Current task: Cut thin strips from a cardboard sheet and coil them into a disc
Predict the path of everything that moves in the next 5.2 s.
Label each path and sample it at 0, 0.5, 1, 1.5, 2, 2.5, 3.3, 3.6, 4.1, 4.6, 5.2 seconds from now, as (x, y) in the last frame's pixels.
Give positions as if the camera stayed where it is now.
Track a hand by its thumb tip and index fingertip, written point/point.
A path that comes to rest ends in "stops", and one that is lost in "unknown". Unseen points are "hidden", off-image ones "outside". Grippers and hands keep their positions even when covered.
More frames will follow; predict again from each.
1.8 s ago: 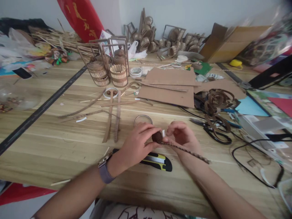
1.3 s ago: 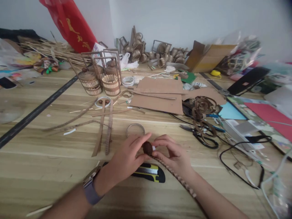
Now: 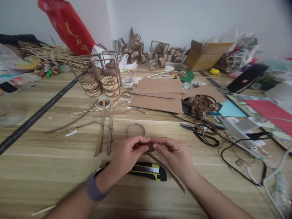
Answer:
small white tape piece: (157, 146) (158, 146) (156, 142) (154, 140) (153, 140) (153, 140) hidden hidden hidden (167, 133) hidden
left hand: (149, 146)/(151, 144) (152, 146)/(148, 138) (153, 146)/(151, 138) (152, 145)/(150, 138) (152, 146)/(150, 138) (152, 146)/(150, 139) (150, 142)/(148, 136) (152, 144)/(149, 138) (155, 148)/(152, 141) (153, 147)/(149, 138) (148, 142)/(143, 136)
right hand: (152, 144)/(150, 142) (150, 156)/(148, 138) (159, 144)/(157, 144) (159, 145)/(153, 144) (158, 145)/(153, 146) (158, 146)/(154, 145) (157, 146)/(156, 146) (158, 145)/(157, 147) (163, 142)/(162, 146) (173, 133)/(172, 133) (162, 139)/(162, 137)

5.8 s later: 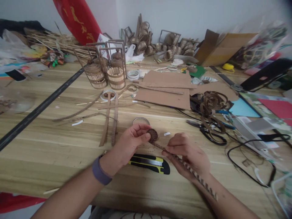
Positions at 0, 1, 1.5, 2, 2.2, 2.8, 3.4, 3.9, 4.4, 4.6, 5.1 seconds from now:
coiled cardboard strip disc: (152, 136) (161, 148) (160, 142) (158, 146) (155, 141) (155, 137) (156, 141) (157, 135) (154, 139) (156, 141) (144, 126)
left hand: (155, 134)/(150, 129) (160, 149)/(151, 148) (154, 140)/(156, 146) (153, 144)/(157, 151) (156, 144)/(155, 130) (152, 137)/(154, 131) (151, 139)/(157, 135) (154, 142)/(159, 124) (153, 142)/(162, 132) (160, 148)/(164, 133) (148, 133)/(147, 121)
right hand: (163, 151)/(164, 154) (169, 151)/(166, 145) (162, 144)/(162, 146) (159, 146)/(164, 154) (160, 143)/(163, 149) (159, 141)/(160, 145) (160, 141)/(161, 149) (159, 138)/(164, 146) (157, 147)/(160, 135) (158, 145)/(159, 140) (163, 132)/(161, 134)

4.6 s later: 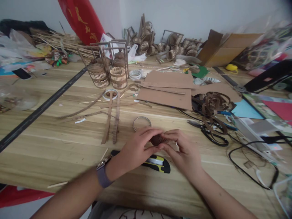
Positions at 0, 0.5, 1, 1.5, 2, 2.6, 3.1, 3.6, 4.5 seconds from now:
coiled cardboard strip disc: (157, 140) (145, 125) (144, 132) (151, 148) (149, 142) (151, 146) stops
thin tape roll: (142, 123) (142, 123) (145, 123) (151, 127) (140, 121) stops
left hand: (161, 147)/(165, 132) (149, 132)/(148, 120) (152, 144)/(150, 132) (157, 163)/(158, 147) (154, 152)/(154, 138) (156, 156)/(153, 146) (157, 158)/(156, 145) (156, 156)/(156, 142) (157, 159)/(157, 143)
right hand: (159, 144)/(160, 139) (164, 131)/(162, 134) (153, 132)/(149, 131) (163, 132)/(166, 122) (172, 127)/(170, 124) (164, 131)/(162, 124) (163, 131)/(162, 133) (174, 126)/(173, 124) (176, 124)/(175, 126)

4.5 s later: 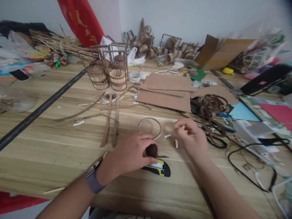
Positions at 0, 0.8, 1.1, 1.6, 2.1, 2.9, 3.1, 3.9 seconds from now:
coiled cardboard strip disc: (151, 150) (152, 139) (152, 140) (154, 140) (155, 141) stops
small white tape piece: hidden hidden hidden (169, 134) (164, 142) (162, 143) stops
left hand: (157, 162)/(156, 146) (154, 147)/(159, 133) (155, 149)/(161, 134) (159, 150)/(163, 134) (161, 152)/(163, 135) (162, 151)/(164, 136) (160, 150)/(164, 136) (162, 152)/(165, 137)
right hand: (176, 126)/(174, 129) (161, 141)/(171, 121) (159, 142)/(169, 122) (172, 141)/(169, 137) (169, 140)/(166, 142) (166, 141)/(164, 143) (165, 141)/(163, 142) (164, 144)/(165, 142)

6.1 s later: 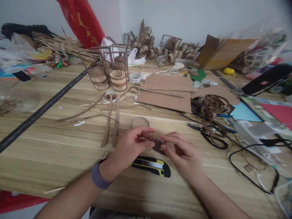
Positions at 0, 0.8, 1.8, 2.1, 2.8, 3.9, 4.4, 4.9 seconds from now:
coiled cardboard strip disc: (156, 144) (157, 142) (156, 139) (156, 140) (155, 140) (156, 141) (159, 151) (151, 138)
small white tape piece: (160, 139) hidden (159, 134) (159, 135) (159, 135) (160, 136) (170, 131) (177, 136)
left hand: (157, 145)/(155, 132) (158, 139)/(160, 135) (157, 136)/(156, 133) (156, 137)/(157, 133) (158, 139)/(158, 136) (157, 139)/(158, 136) (162, 148)/(162, 144) (157, 139)/(155, 134)
right hand: (161, 144)/(157, 138) (161, 141)/(156, 134) (165, 137)/(163, 140) (165, 138)/(162, 141) (164, 139)/(161, 142) (165, 140)/(163, 143) (174, 133)/(174, 135) (178, 129)/(176, 129)

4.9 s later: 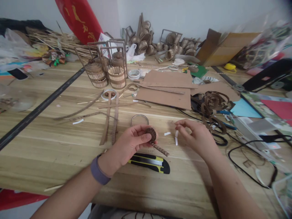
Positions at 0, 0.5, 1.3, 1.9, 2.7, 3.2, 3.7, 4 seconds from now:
coiled cardboard strip disc: (150, 135) (149, 135) (156, 148) (156, 154) (158, 155) (160, 154) (156, 148) (121, 115)
left hand: (156, 136)/(154, 131) (156, 135)/(151, 132) (162, 153)/(158, 143) (162, 162)/(161, 153) (162, 151)/(166, 158) (164, 156)/(165, 160) (163, 158)/(161, 154) (130, 119)/(127, 118)
right hand: (178, 126)/(175, 127) (163, 152)/(164, 151) (163, 153)/(169, 153) (157, 165)/(164, 147) (160, 155)/(159, 150) (159, 159)/(155, 155) (162, 167)/(155, 131) (162, 138)/(159, 133)

